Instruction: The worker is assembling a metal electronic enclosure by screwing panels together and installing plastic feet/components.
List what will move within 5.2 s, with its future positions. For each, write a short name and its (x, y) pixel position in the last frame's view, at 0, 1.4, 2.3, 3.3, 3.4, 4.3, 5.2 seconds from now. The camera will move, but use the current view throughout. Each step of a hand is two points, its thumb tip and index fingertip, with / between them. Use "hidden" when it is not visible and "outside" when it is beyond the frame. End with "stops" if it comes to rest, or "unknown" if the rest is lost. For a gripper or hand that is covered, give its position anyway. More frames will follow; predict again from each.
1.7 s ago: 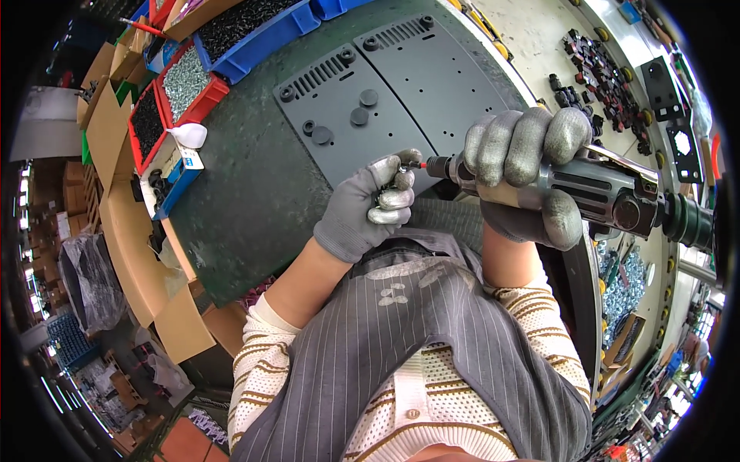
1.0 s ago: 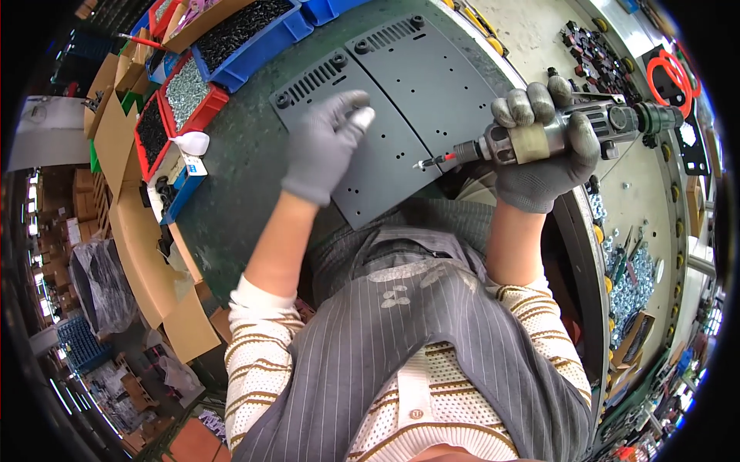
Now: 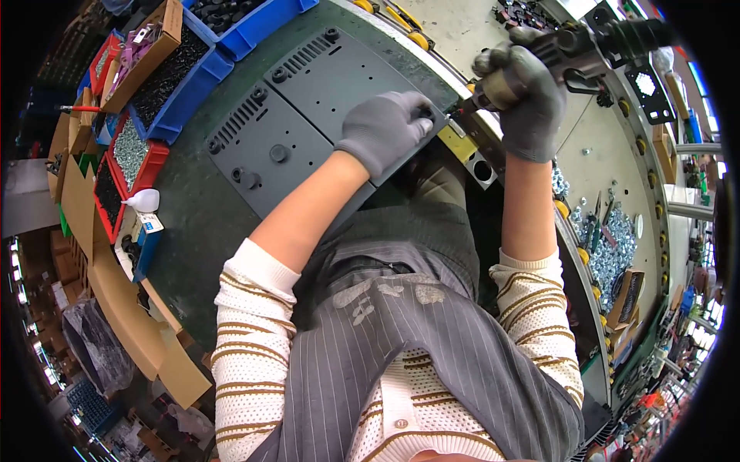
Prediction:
pneumatic screwdriver: (538, 67) (485, 144) (496, 125) (424, 91) (423, 87) (430, 130) (428, 122)
round black plastic foot: (425, 115) hidden (411, 130) hidden hidden hidden hidden
round black plastic foot: (279, 152) (279, 152) hidden (385, 157) (385, 156) (377, 168) (377, 168)
handful of silver screws: hidden (345, 194) hidden hidden hidden (303, 211) hidden
left hand: (430, 124)/(426, 106) (340, 157)/(366, 155) (285, 131)/(276, 124) (395, 172)/(385, 155) (397, 172)/(387, 155) (300, 177)/(322, 165) (303, 192)/(322, 177)
right hand: (522, 56)/(515, 36) (476, 142)/(474, 66) (525, 111)/(500, 63) (382, 122)/(374, 87) (383, 118)/(376, 87) (429, 128)/(399, 58) (461, 100)/(412, 68)

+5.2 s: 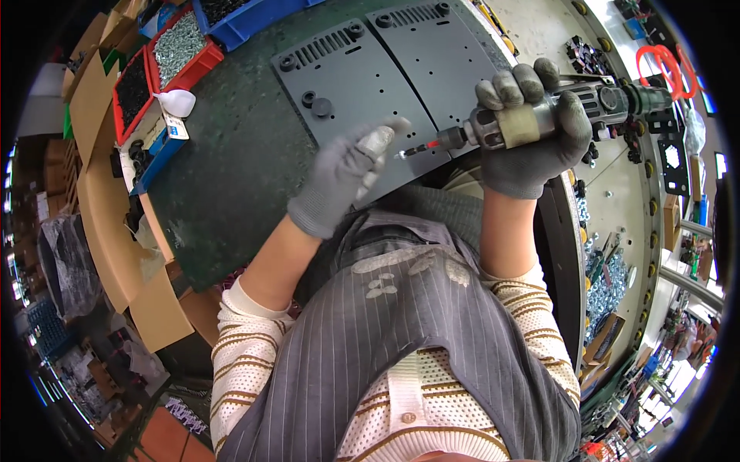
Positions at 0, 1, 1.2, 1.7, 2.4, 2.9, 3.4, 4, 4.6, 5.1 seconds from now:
pneumatic screwdriver: (549, 117) (560, 130) (525, 107) (506, 88) (567, 153) (558, 188) (544, 119) (529, 130) (434, 158) (401, 131)
round black plastic foot: (321, 107) (439, 155) (441, 151) (433, 152) (433, 152) (433, 152) (433, 152) hidden hidden hidden
round black plastic foot: (309, 99) (309, 99) (309, 99) (309, 99) (309, 99) (309, 99) (309, 98) (294, 105) (369, 198) (360, 190)
left hand: (389, 136)/(403, 130) (445, 166)/(436, 142) (444, 163)/(433, 145) (376, 98)/(386, 92) (391, 142)/(415, 157) (383, 134)/(413, 152) (336, 99)/(325, 84) (321, 104)/(311, 87) (383, 207)/(374, 183) (382, 197)/(359, 187)
right hand: (583, 112)/(551, 69) (534, 121)/(549, 85) (479, 112)/(490, 76) (454, 111)/(457, 81) (553, 158)/(566, 89) (538, 204)/(566, 129) (572, 109)/(550, 78) (552, 122)/(524, 71) (377, 177)/(392, 103) (353, 173)/(350, 135)

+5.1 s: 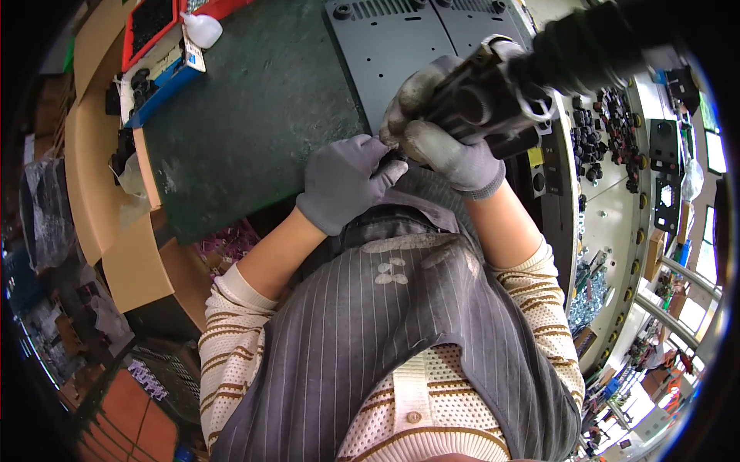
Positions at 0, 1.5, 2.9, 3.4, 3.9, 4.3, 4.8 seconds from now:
pneumatic screwdriver: (468, 104) (403, 116) (402, 117) (408, 118) (477, 172) (502, 215) (502, 221)
small black screw: hidden hidden hidden hidden (352, 62) (451, 96) (476, 119)
left hand: (408, 169)/(384, 155) outside (158, 20)/(159, 20) (121, 27)/(125, 23) (337, 59)/(362, 69) (438, 74)/(462, 90) (483, 105)/(478, 115)
right hand: (407, 134)/(414, 94) (398, 127)/(381, 110) (410, 136)/(389, 112) (411, 132)/(393, 108) (484, 230)/(455, 160) (507, 262)/(482, 201) (511, 263)/(484, 205)

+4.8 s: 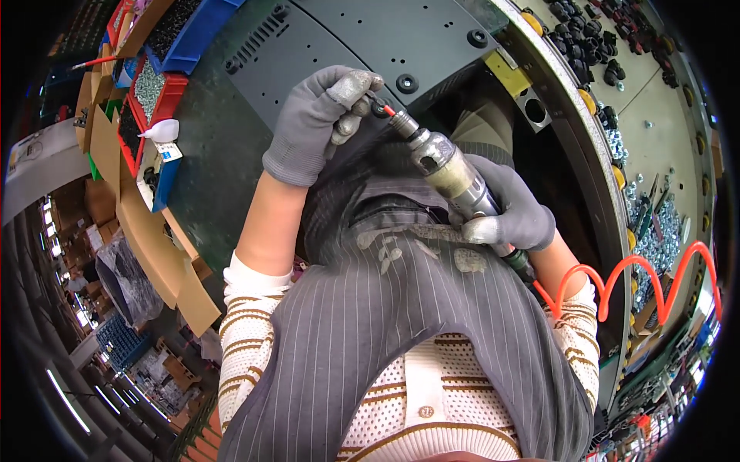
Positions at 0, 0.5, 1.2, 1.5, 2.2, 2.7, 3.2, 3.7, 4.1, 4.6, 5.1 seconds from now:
pneumatic screwdriver: (460, 187) (485, 196) (484, 188) (487, 193) (406, 195) (413, 188) (444, 165) (478, 186) (451, 173) (444, 165) (451, 168)
dark gray vented metal panel: (295, 72) (295, 72) (295, 72) (295, 72) (295, 72) (295, 72) (304, 97) (274, 66) (300, 66) (316, 69) (308, 80)
round black plastic foot: (380, 109) (380, 109) (380, 109) (380, 109) (380, 109) (380, 109) (359, 80) (335, 50) (315, 26) (317, 25) (308, 23)
small black screw: (370, 91) hidden hidden hidden (304, 115) hidden hidden hidden hidden hidden hidden
left hand: (361, 75)/(376, 83) (292, 69)/(304, 49) (287, 62)/(311, 46) (270, 73)/(293, 55) (283, 100)/(311, 101) (297, 165)/(310, 171) (338, 195)/(329, 191) (285, 113)/(245, 114) (310, 83)/(275, 73) (313, 84)/(277, 80) (214, 63)/(236, 51)
right hand: (472, 240)/(442, 173) (482, 229)/(477, 177) (478, 219)/(475, 169) (483, 233)/(479, 177) (414, 252)/(395, 187) (425, 246)/(399, 188) (449, 213)/(423, 154) (501, 258)/(458, 186) (462, 231)/(428, 164) (447, 221)/(419, 157) (448, 234)/(434, 148)

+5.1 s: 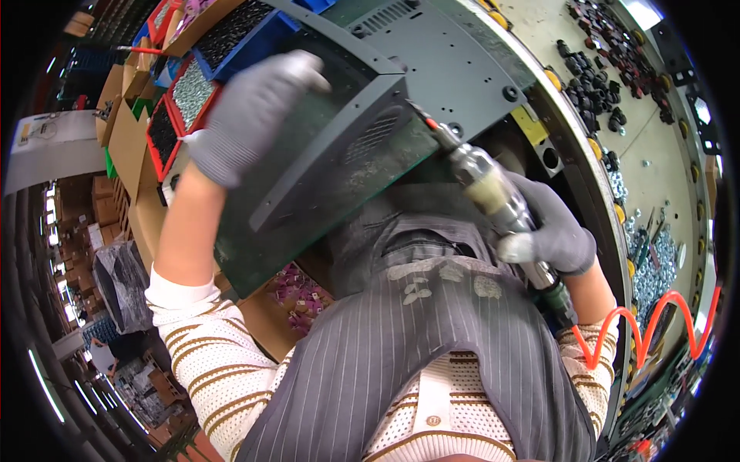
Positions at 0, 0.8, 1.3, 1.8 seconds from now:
pneumatic screwdriver: (499, 204) (587, 240) (580, 155) (578, 165)
dark gray vented metal panel: (353, 115) (353, 115) (336, 121) (333, 144)
round black plastic foot: (398, 65) (397, 96) (397, 108) hidden
left hand: (313, 78)/(320, 72) (179, 84)/(182, 73) (281, 217)/(282, 187) (223, 223)/(203, 201)
right hand: (501, 255)/(481, 187) (583, 234)/(577, 226) (581, 189)/(564, 183) (458, 156)/(455, 162)

